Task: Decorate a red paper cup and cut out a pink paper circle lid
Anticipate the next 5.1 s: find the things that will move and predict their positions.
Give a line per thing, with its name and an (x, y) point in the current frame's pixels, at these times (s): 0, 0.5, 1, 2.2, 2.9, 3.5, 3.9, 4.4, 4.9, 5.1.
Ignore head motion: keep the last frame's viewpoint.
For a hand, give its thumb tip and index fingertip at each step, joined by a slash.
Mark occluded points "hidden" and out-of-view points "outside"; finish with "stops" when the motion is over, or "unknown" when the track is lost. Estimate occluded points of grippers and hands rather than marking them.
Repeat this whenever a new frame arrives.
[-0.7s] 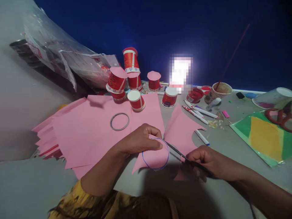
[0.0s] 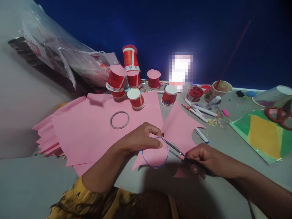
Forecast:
pink paper circle with blue outline: (156, 152) (161, 152) (171, 159) (158, 123) (158, 124) (159, 126) (159, 126) (157, 126) stops
black-handled scissors: (184, 156) (195, 137) (183, 131) (185, 131) (180, 139) stops
pink paper sheet with curved cutouts: (180, 131) (181, 120) stops
left hand: (163, 147)/(156, 146) (169, 147)/(164, 145) (179, 162)/(173, 139) (165, 120)/(158, 125) unknown
right hand: (183, 171)/(198, 175) (191, 162)/(182, 149) (175, 151)/(177, 140) (182, 138)/(180, 146) (183, 148)/(187, 158) (178, 149)/(185, 158) (176, 150)/(187, 158) (175, 150)/(186, 158) (176, 150)/(188, 159) (174, 153)/(188, 160)

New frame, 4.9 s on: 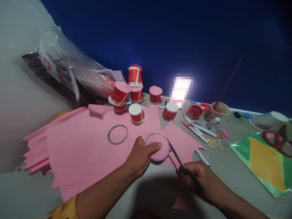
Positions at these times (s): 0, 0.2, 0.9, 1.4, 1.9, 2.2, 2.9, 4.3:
pink paper circle with blue outline: (157, 147) (157, 147) (158, 148) (156, 149) (155, 150) (156, 152) (156, 151) (154, 156)
black-handled scissors: (181, 164) (180, 164) (181, 165) (181, 166) (180, 167) (181, 168) stops
left hand: (166, 145)/(166, 142) (166, 145)/(165, 140) (165, 147)/(166, 144) (165, 143)/(165, 144) (164, 145)/(165, 148) (166, 147)/(165, 148) (166, 145)/(163, 146) (162, 150)/(160, 150)
right hand: (178, 178)/(189, 186) (176, 180)/(189, 187) (177, 180)/(189, 188) (177, 184)/(191, 189) (178, 186)/(190, 191) (178, 186)/(190, 191) (176, 185)/(189, 191) (175, 188)/(192, 191)

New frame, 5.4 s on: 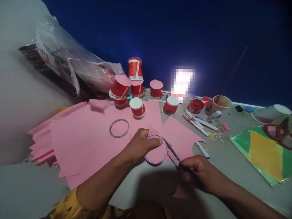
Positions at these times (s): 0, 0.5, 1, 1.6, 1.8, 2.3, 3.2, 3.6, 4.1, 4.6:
pink paper circle with blue outline: (156, 150) (155, 152) (155, 154) (155, 154) (156, 155) (155, 155) (154, 157) (152, 158) (155, 150) (157, 142)
left hand: (165, 143)/(162, 145) (164, 147)/(158, 150) (165, 148)/(160, 149) (166, 148)/(160, 150) (165, 149)/(159, 150) (164, 150)/(158, 149) (163, 152)/(161, 152) (162, 154)/(158, 153) (162, 147)/(159, 148) (167, 135)/(162, 142)
right hand: (177, 178)/(192, 181) (175, 180)/(189, 183) (176, 181)/(189, 183) (179, 179)/(190, 182) (177, 179)/(190, 183) (177, 180)/(192, 182) (177, 182)/(190, 185) (176, 182)/(189, 187) (179, 179)/(188, 183) (182, 172)/(191, 178)

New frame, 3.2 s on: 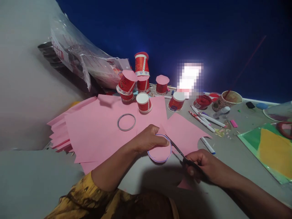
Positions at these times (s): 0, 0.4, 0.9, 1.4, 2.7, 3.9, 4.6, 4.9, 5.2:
pink paper circle with blue outline: (160, 149) (158, 149) (161, 142) (163, 135) (163, 139) (161, 142) (161, 145) stops
black-handled scissors: (184, 158) (184, 159) (186, 155) (187, 151) (186, 153) (185, 155) (185, 157) stops
left hand: (168, 144)/(166, 145) (167, 146)/(163, 145) (168, 140)/(164, 140) (172, 128)/(167, 135) (172, 134)/(164, 140) (170, 135)/(165, 139) (170, 139)/(167, 142) (169, 140)/(166, 144) (171, 141)/(166, 145)
right hand: (181, 172)/(194, 177) (180, 172)/(193, 178) (184, 170)/(192, 174) (186, 163)/(195, 170) (183, 166)/(194, 172) (181, 169)/(194, 175) (185, 174)/(197, 173) (184, 173)/(195, 175) (182, 173)/(195, 175)

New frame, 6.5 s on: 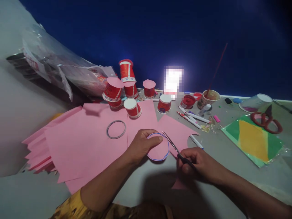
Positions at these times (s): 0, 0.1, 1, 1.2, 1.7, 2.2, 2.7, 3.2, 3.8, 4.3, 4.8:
pink paper circle with blue outline: (158, 147) (157, 147) (156, 148) (156, 148) (158, 147) (170, 154) (171, 146) (177, 141) (173, 139) (162, 124) (166, 133)
black-handled scissors: (179, 154) (180, 153) (180, 154) (180, 154) (182, 148) (183, 142) (185, 136) (189, 134) (187, 134) (187, 134) (184, 136)
left hand: (166, 139)/(161, 144) (165, 139)/(161, 144) (164, 141)/(161, 145) (164, 141)/(162, 145) (165, 137)/(159, 144) (176, 148)/(174, 150) (163, 142)/(170, 144) (167, 135)/(167, 144) (170, 138)/(159, 143) (162, 131)/(158, 137) (169, 142)/(165, 144)
right hand: (178, 168)/(186, 171) (177, 169)/(186, 172) (175, 170)/(185, 173) (175, 171)/(186, 173) (176, 161)/(184, 167) (175, 160)/(181, 156) (181, 147)/(184, 151) (183, 143)/(189, 146) (181, 145)/(185, 147) (179, 141)/(183, 146) (177, 147)/(182, 149)

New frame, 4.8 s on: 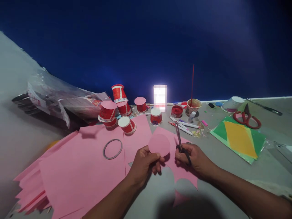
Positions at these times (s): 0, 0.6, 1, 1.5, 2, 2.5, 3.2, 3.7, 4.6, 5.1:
pink paper circle with blue outline: (159, 145) (166, 156) (166, 160) (157, 154) (163, 167) (152, 149) hidden hidden (161, 147) (165, 151)
black-handled scissors: (180, 145) (181, 145) (181, 150) (179, 151) (171, 166) (172, 148) (175, 153) (175, 153) (175, 153) hidden
left hand: (163, 154)/(161, 156) (168, 167)/(166, 166) (171, 163)/(169, 164) (164, 155)/(162, 154) (170, 173)/(174, 166) (161, 150)/(158, 147) unknown
right hand: (172, 157)/(177, 159) (173, 161)/(179, 161) (173, 168)/(180, 166) (174, 166)/(178, 167) (170, 183)/(180, 176) (176, 158)/(175, 160) unknown

